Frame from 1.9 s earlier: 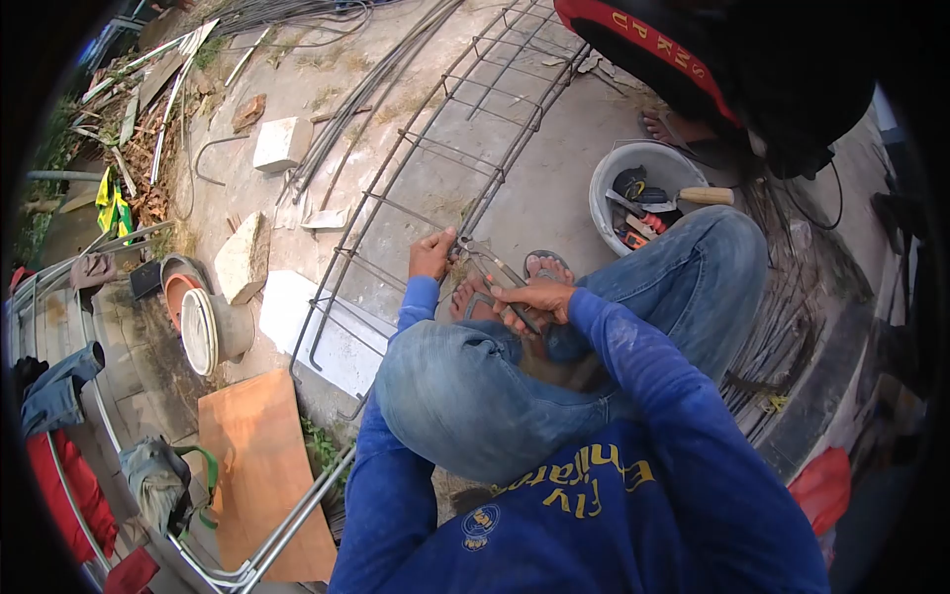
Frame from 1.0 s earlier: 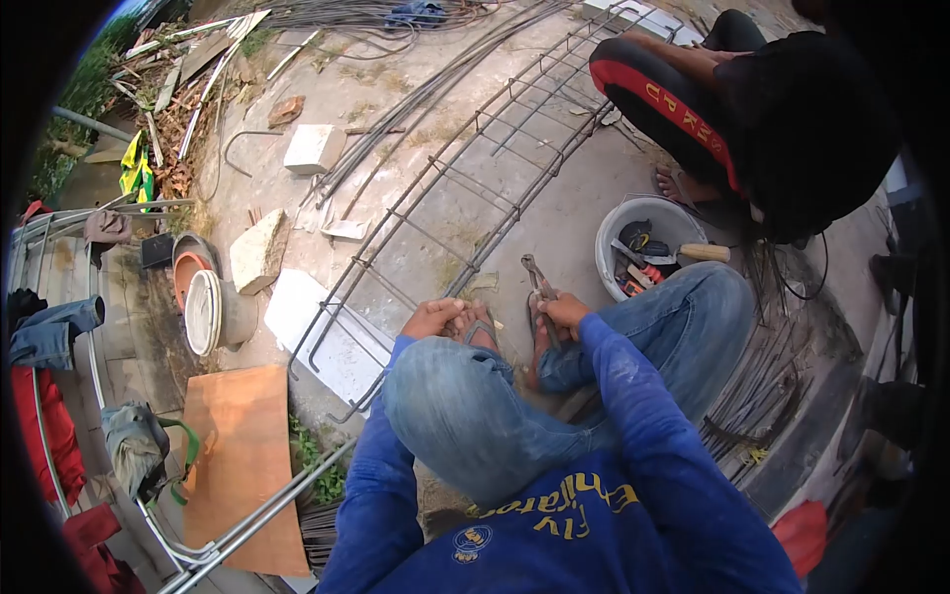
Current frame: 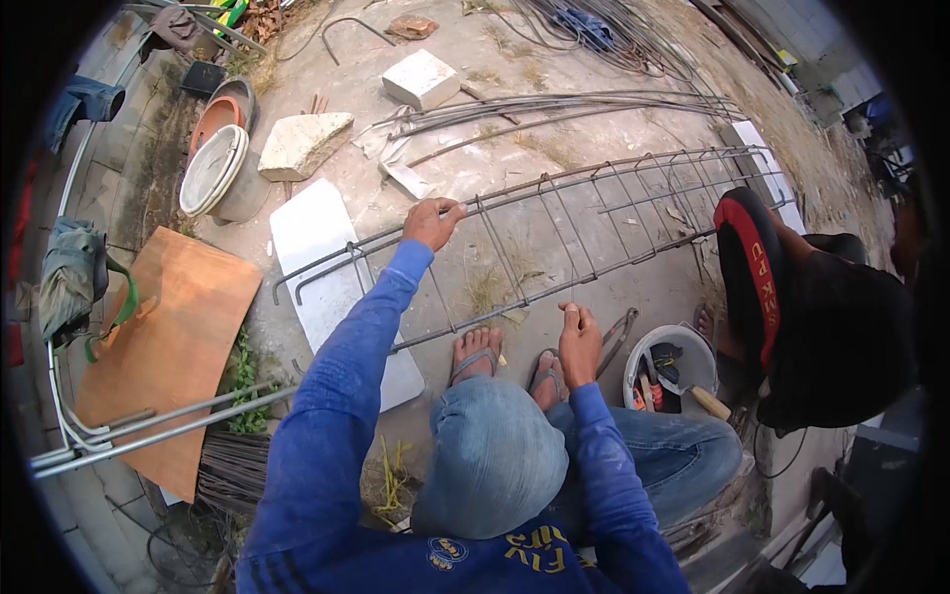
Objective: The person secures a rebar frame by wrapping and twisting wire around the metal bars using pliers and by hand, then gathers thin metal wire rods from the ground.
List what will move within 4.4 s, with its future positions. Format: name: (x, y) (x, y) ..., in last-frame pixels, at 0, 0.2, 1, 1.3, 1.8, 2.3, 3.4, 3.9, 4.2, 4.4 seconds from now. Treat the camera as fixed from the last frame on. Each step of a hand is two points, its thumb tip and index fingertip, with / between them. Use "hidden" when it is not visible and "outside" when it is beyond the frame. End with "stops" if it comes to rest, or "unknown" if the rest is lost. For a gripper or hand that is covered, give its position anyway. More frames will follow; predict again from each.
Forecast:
short piece of tie wire: (572, 301) (535, 257) (506, 172) (481, 187) (485, 187) (485, 192) (483, 195) (485, 190) (482, 209) (481, 210)
left hand: (464, 205)/(454, 208) (479, 198)/(466, 213) (488, 191)/(477, 210) (487, 191)/(479, 199) (483, 193)/(486, 200) (484, 192)/(489, 199) (479, 194)/(487, 193) (482, 193)/(480, 206) stops
right hand: (574, 306)/(566, 309) (535, 258)/(537, 265) (527, 170)/(526, 172) (481, 173)/(490, 176) (492, 204)/(495, 197) (489, 187)/(494, 189) (485, 228)/(487, 218) (488, 209)/(490, 206) (484, 240)/(486, 228) (473, 245)/(476, 228)

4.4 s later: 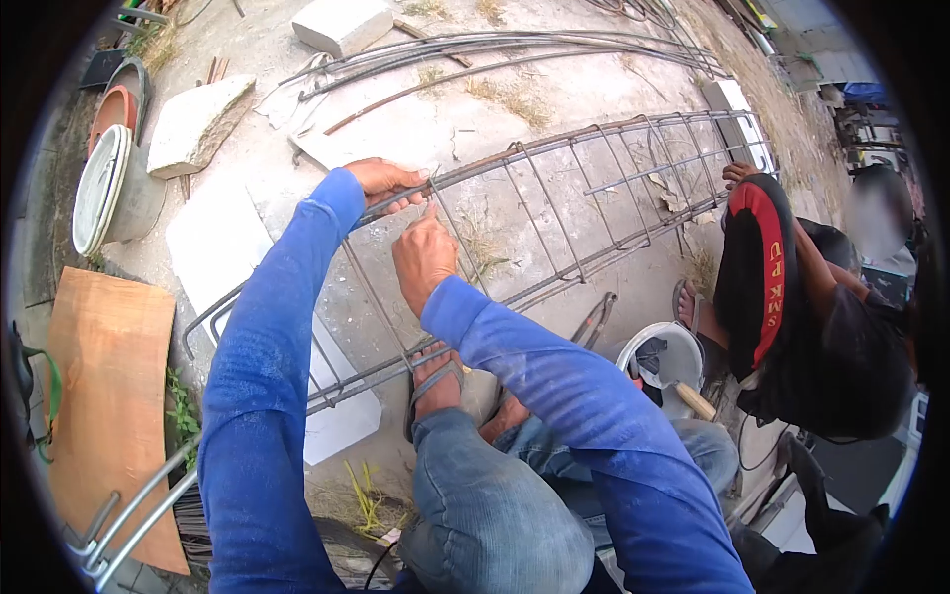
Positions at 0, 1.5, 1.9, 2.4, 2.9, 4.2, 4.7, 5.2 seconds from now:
metal pincer pliers: (597, 318) (597, 318) (597, 318) (597, 318) (597, 318) (453, 136) (450, 132) (460, 165)
short piece of tie wire: (429, 195) (413, 164) (434, 168) (424, 178) (429, 182) (416, 177) (422, 180) (414, 184)
right hand: (420, 246)/(422, 219) (398, 153)/(410, 148) (447, 151)/(437, 136) (433, 169)/(439, 161) (579, 289)/(573, 290) (507, 110)/(443, 118) (477, 109)/(438, 116) (487, 207)/(500, 163)

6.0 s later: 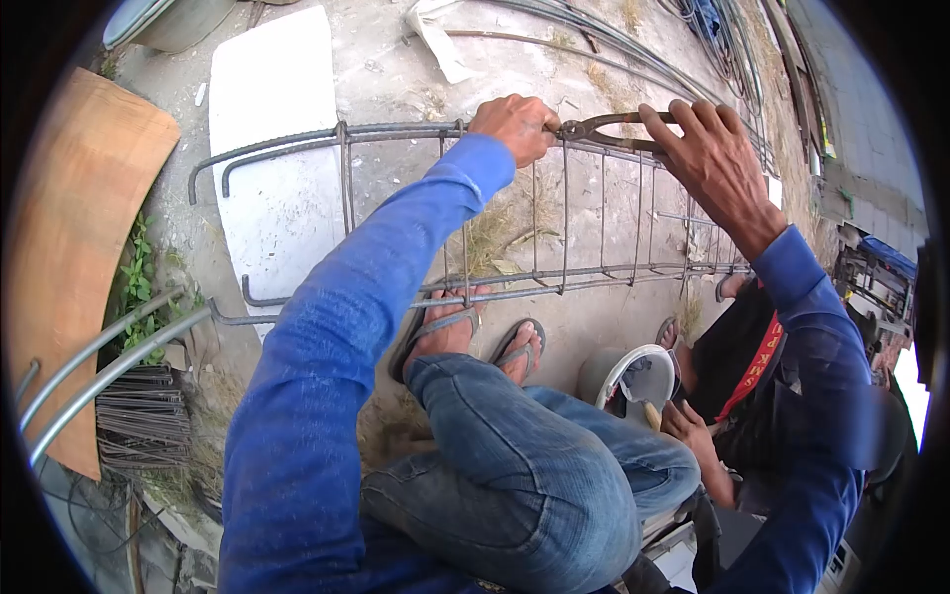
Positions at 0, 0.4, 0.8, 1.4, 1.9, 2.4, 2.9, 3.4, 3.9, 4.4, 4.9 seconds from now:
metal pincer pliers: (620, 131) (633, 143) (625, 127) (620, 150) (626, 143) (624, 156) (629, 141) (626, 138) (612, 175) (618, 144) (629, 138)
right hand: (669, 139)/(651, 110) (659, 149)/(654, 148) (643, 133)/(651, 133) (675, 183)/(657, 132) (649, 137)/(668, 157) (651, 187)/(661, 187) (663, 149)/(667, 160) (650, 134)/(650, 144) (627, 222)/(640, 185) (661, 172)/(665, 155) (656, 149)/(665, 150)

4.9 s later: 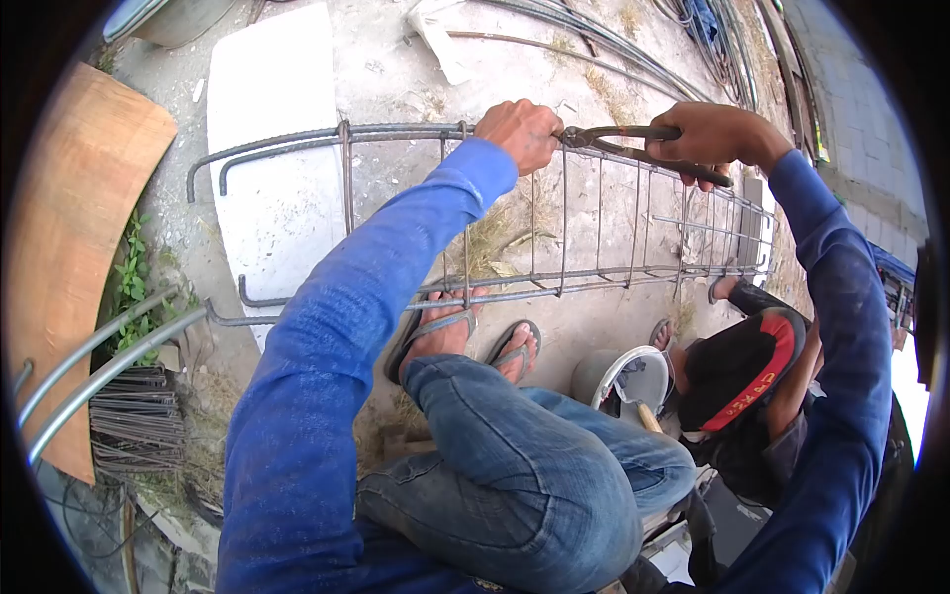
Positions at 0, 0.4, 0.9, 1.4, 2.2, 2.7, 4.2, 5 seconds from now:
metal pincer pliers: (631, 144) (628, 154) (627, 151) (622, 155) (614, 147) (673, 207) (548, 470) (516, 404)
coil of dark binding wire: hidden hidden hidden hidden hidden hidden (626, 499) (588, 475)
left hand: (551, 142)/(555, 135) (552, 144)/(553, 135) (554, 137)/(558, 129) (554, 141)/(558, 132) (553, 140)/(554, 129) (557, 142)/(555, 131) (409, 227)/(408, 188) (594, 217)/(583, 153)
right hand: (657, 155)/(665, 156) (669, 194)/(663, 145) (657, 170)/(671, 186) (673, 205)/(668, 187) (675, 171)/(668, 141) (687, 234)/(679, 224) (573, 515)/(584, 498) (566, 467)/(568, 466)

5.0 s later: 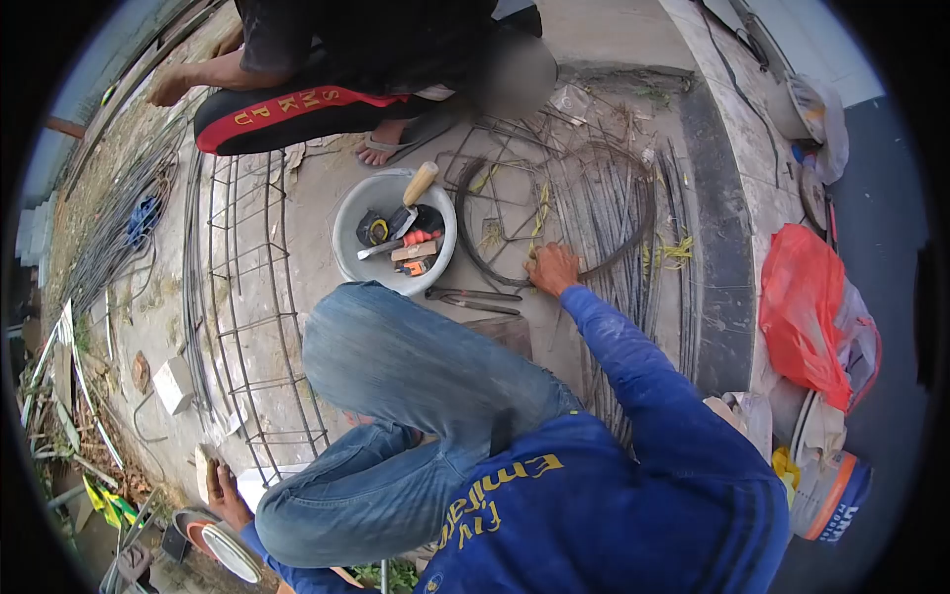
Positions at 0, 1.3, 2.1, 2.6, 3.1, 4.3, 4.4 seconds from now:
coil of dark binding wire: (555, 212) (603, 215) (610, 200) (602, 219) (610, 211) (560, 204) (537, 209)
long thin wire strand: hidden hidden (552, 257) (520, 268) (540, 263) (157, 379) (146, 411)
left hand: (219, 470)/(212, 460) (526, 236)/(529, 238) (551, 234)/(558, 225) (499, 221)/(472, 209) (508, 227)/(505, 228) unknown
right hand: (531, 259)/(539, 248) (564, 286)/(565, 270) (536, 291)/(542, 282) (563, 293)/(570, 290) (565, 285)/(567, 283) (518, 277)/(538, 262) (512, 256)/(533, 245)

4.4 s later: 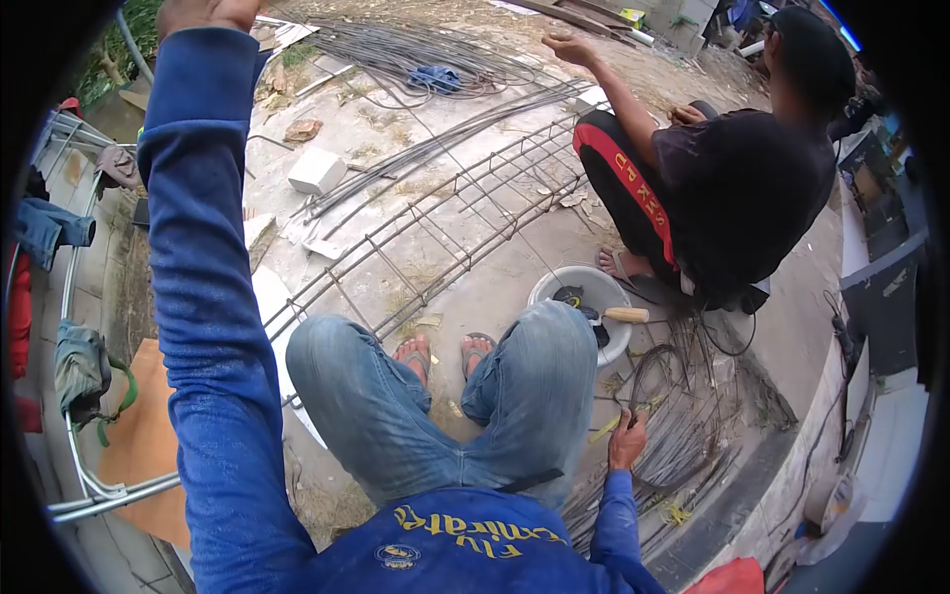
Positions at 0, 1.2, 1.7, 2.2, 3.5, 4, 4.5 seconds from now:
coil of dark binding wire: (658, 401) (635, 392) (635, 392) hidden hidden hidden hidden
long thin wire strand: (475, 186) (349, 300) (307, 326) (385, 136) (494, 190) (500, 172) (469, 169)
right hand: (624, 407)/(634, 416) (391, 275)/(383, 288) (510, 253)/(494, 255) (440, 161)/(434, 144) (500, 168)/(494, 168) (502, 148)/(499, 146) (490, 159)/(462, 166)

